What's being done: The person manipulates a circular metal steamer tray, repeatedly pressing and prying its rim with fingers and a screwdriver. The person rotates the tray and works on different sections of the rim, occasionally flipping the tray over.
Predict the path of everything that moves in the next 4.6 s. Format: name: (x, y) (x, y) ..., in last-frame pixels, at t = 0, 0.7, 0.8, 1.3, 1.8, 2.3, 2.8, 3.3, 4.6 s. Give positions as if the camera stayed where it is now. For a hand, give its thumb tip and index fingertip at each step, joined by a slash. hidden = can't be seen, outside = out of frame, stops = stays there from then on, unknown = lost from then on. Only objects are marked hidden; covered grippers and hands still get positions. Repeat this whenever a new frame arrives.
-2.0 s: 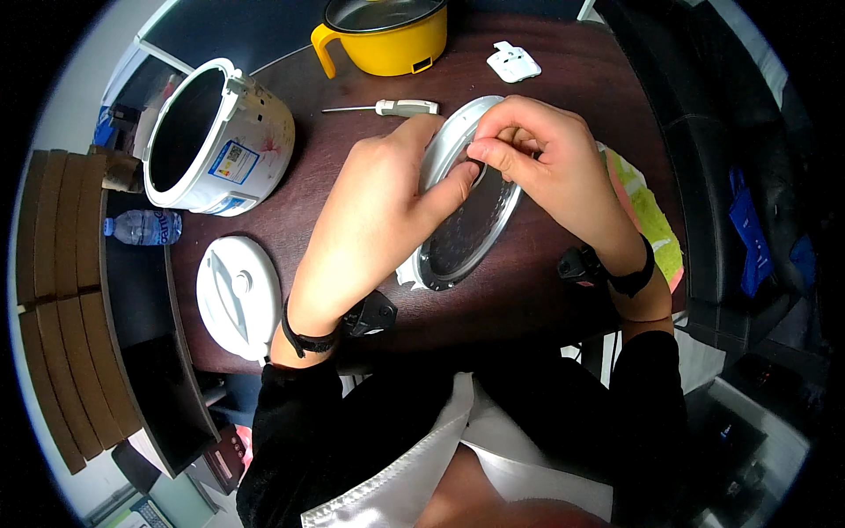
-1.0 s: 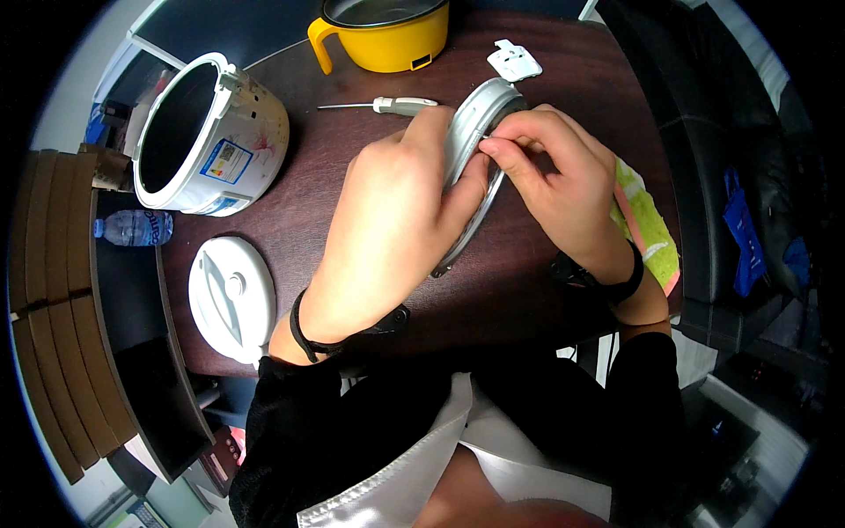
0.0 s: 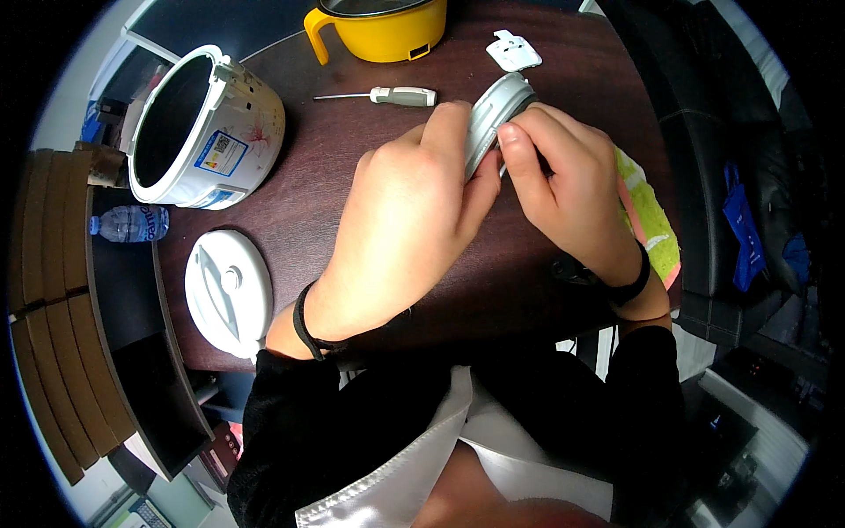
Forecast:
round metal steamer tray with white rim: (479, 158) (480, 160) (481, 161) (483, 163) (484, 164) (485, 167) (484, 166) (473, 160) (468, 134)
left hand: (492, 157)/(462, 138) (494, 157)/(463, 137) (494, 159)/(464, 140) (496, 160)/(469, 140) (496, 162)/(466, 142) (496, 162)/(469, 145) (494, 160)/(467, 140) (463, 143)/(435, 124) (441, 104)/(412, 80)
right hand: (494, 138)/(505, 134) (502, 144)/(515, 140) (500, 146)/(512, 140) (502, 149)/(516, 136) (508, 145)/(514, 137) (508, 152)/(521, 144) (498, 153)/(512, 143) (535, 86)/(544, 73) (492, 119)/(510, 82)

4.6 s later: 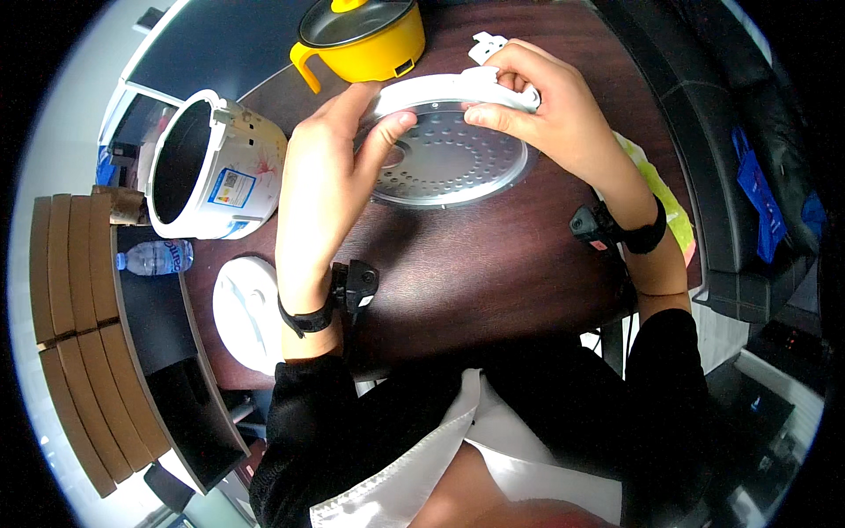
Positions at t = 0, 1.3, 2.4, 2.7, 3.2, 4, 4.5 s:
round metal steamer tray with white rim: (446, 143) (388, 156) (392, 156) (391, 153) (397, 154) (415, 150) (415, 151)
small silver screw: hidden (507, 95) (509, 98) (504, 100) (490, 106) (444, 129) (442, 130)
left hand: (415, 119)/(387, 100) (362, 149)/(337, 135) (373, 146)/(346, 127) (376, 144)/(351, 121) (394, 135)/(368, 107) (436, 144)/(433, 121) (436, 143)/(431, 122)
right hand: (466, 124)/(480, 85) (509, 94)/(508, 85) (510, 99)/(509, 92) (513, 95)/(513, 93) (482, 102)/(488, 101) (450, 127)/(445, 144) (451, 129)/(439, 146)

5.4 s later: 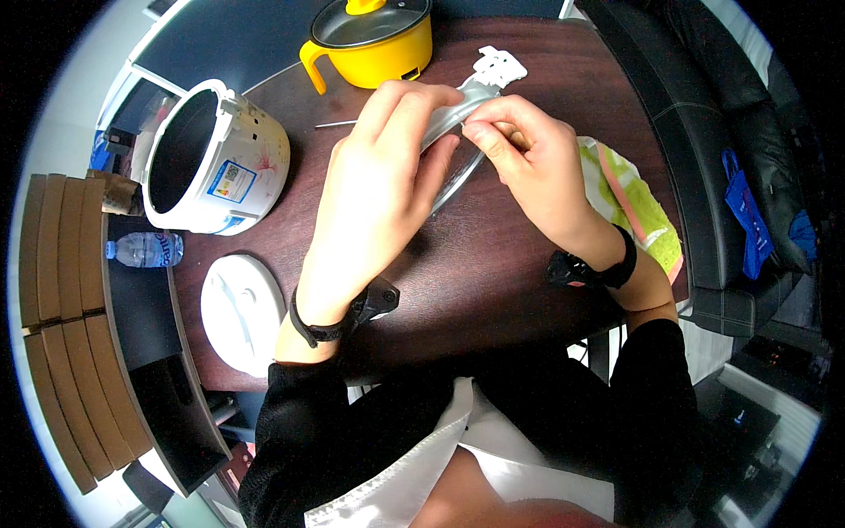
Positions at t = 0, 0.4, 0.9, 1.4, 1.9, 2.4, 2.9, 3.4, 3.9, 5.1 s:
right hand: (463, 131)/(466, 122) (465, 129)/(477, 119) (471, 132)/(481, 124) (472, 139)/(481, 129) (474, 138)/(482, 129) (476, 135)/(481, 127) (474, 140)/(482, 130) (466, 140)/(471, 127) (466, 134)/(463, 125) (471, 137)/(469, 136)

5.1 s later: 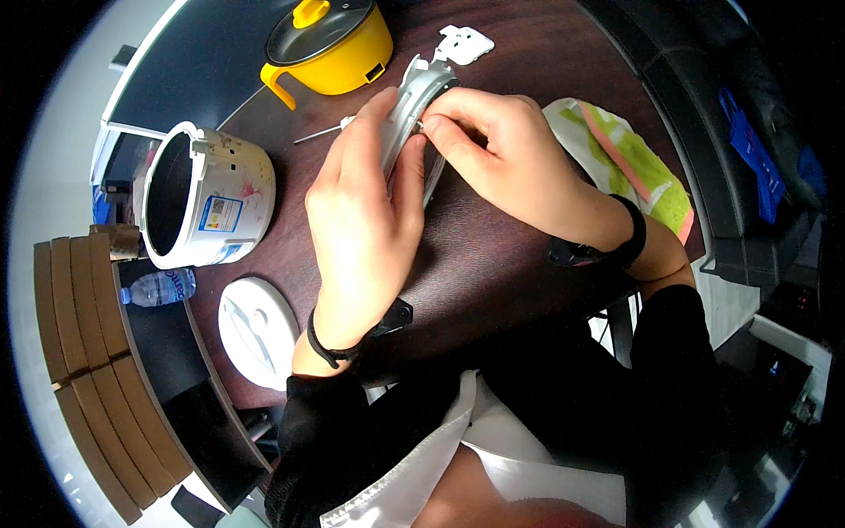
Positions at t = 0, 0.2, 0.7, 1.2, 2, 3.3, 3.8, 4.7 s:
right hand: (424, 127)/(425, 124) (421, 124)/(412, 126) (425, 129)/(417, 125) (431, 139)/(429, 124) (431, 139)/(432, 124) (430, 136)/(441, 141) (436, 114)/(440, 156) (431, 131)/(444, 121)

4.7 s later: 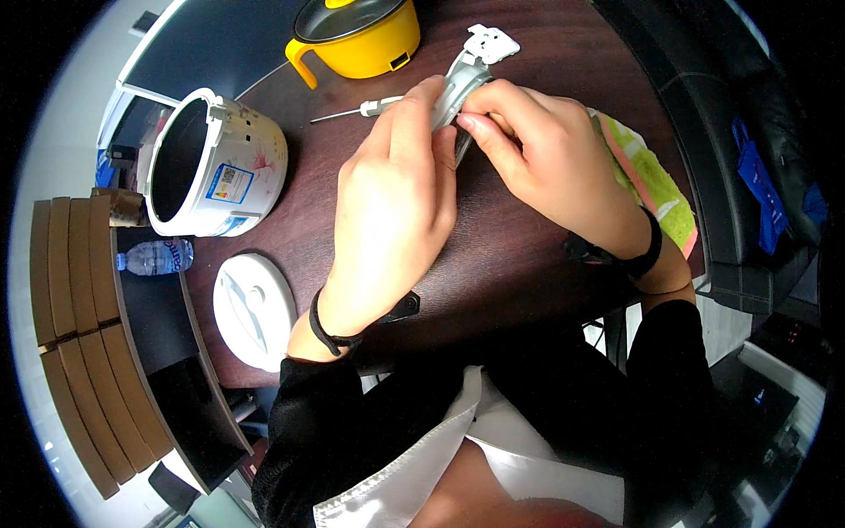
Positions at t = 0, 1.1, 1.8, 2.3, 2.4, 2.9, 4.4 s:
round metal steamer tray with white rim: (442, 132) (446, 136) (437, 138) (382, 160) (374, 166) (366, 168) (337, 187)
left hand: (446, 131)/(444, 84) (448, 135)/(441, 82) (442, 134)/(434, 83) (319, 179)/(311, 145) (310, 185)/(300, 159) (291, 186)/(277, 172) (297, 168)/(281, 141)
right hand: (462, 121)/(476, 113) (469, 112)/(462, 132) (467, 104)/(457, 131) (438, 120)/(433, 81) (431, 127)/(421, 93) (419, 112)/(399, 86) (524, 86)/(524, 74)

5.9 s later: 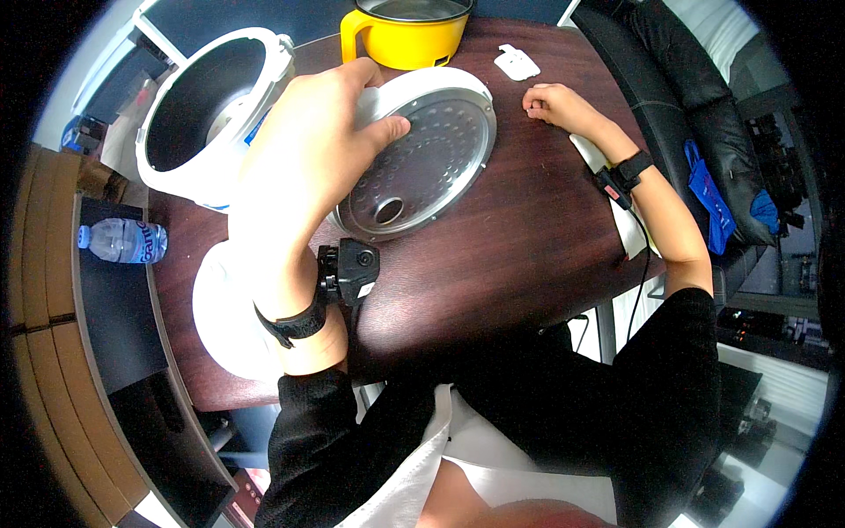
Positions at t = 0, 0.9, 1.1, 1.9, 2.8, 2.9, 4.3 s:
round metal steamer tray with white rim: (413, 156) (421, 154) (453, 166) (496, 108) (484, 120) stops
left hand: (400, 125)/(379, 90) (418, 113)/(389, 80) (469, 135)/(435, 100) (510, 94)/(485, 62) (499, 91)/(473, 64) (499, 91)/(472, 65) (510, 90)/(477, 79)
right hand: (530, 111)/(527, 105) (513, 97)/(523, 103) (494, 99)/(502, 107) (514, 90)/(518, 82) (507, 84)/(513, 83) stops

